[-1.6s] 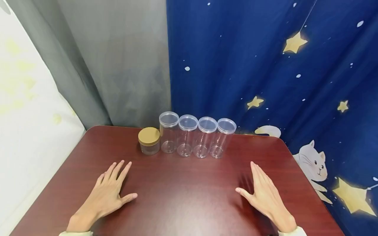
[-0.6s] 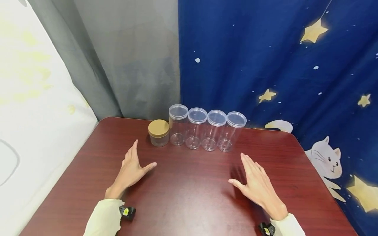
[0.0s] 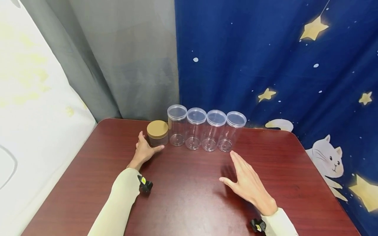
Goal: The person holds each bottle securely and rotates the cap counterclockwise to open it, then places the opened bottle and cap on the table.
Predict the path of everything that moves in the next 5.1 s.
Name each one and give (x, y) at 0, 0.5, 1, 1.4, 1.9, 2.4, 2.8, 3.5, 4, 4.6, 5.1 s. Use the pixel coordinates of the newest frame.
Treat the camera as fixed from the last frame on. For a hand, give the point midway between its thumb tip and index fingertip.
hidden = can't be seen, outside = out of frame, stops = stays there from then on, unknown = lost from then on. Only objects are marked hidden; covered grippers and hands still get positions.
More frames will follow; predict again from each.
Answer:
short clear plastic jar: (159, 139) (158, 138) (160, 145) (166, 151) (190, 164) (199, 170) hidden hidden hidden hidden hidden
gold screw lid: (158, 128) (157, 129) (158, 136) (165, 142) (190, 154) (200, 161) (202, 161) (202, 163) (203, 164) (203, 166) (204, 167)
left hand: (148, 139) (152, 134) (154, 141) (162, 147) (185, 159) (195, 165) (197, 165) (199, 167) (200, 168) (201, 171) (200, 173)
right hand: (223, 167) (220, 165) (217, 164) (216, 163) (205, 160) (197, 160) (198, 160) (197, 162) (197, 163) (197, 165) (197, 167)

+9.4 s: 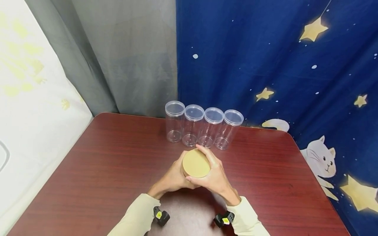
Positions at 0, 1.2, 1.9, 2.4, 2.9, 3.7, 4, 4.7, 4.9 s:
gold screw lid: (196, 164) (198, 157) (199, 161) (199, 160) (199, 157) (200, 150) stops
left hand: (194, 171) (195, 161) (197, 165) (196, 165) (195, 162) (196, 155) stops
right hand: (189, 162) (194, 157) (193, 160) (195, 159) (195, 158) (195, 152) (193, 149) stops

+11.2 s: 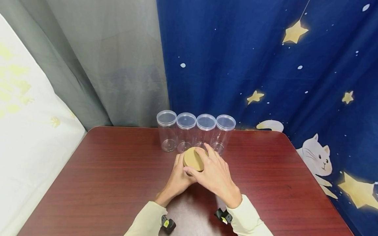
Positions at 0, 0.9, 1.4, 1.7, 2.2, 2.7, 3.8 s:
gold screw lid: (195, 160) (195, 162) (196, 163) (196, 161) (197, 162) (196, 164) (207, 164)
left hand: (192, 164) (194, 165) (193, 166) (192, 165) (193, 167) (193, 168) (164, 157)
right hand: (187, 159) (187, 163) (187, 163) (188, 158) (189, 161) (190, 163) (201, 162)

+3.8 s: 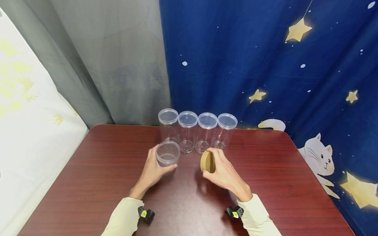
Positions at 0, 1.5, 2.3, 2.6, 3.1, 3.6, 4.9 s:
short clear plastic jar: (168, 155) (143, 150) (138, 150) stops
gold screw lid: (209, 163) (207, 170) (206, 173) stops
left hand: (166, 156) (139, 150) (134, 151) (132, 150) (144, 137) (160, 132) (166, 128)
right hand: (203, 161) (206, 168) (205, 175) stops

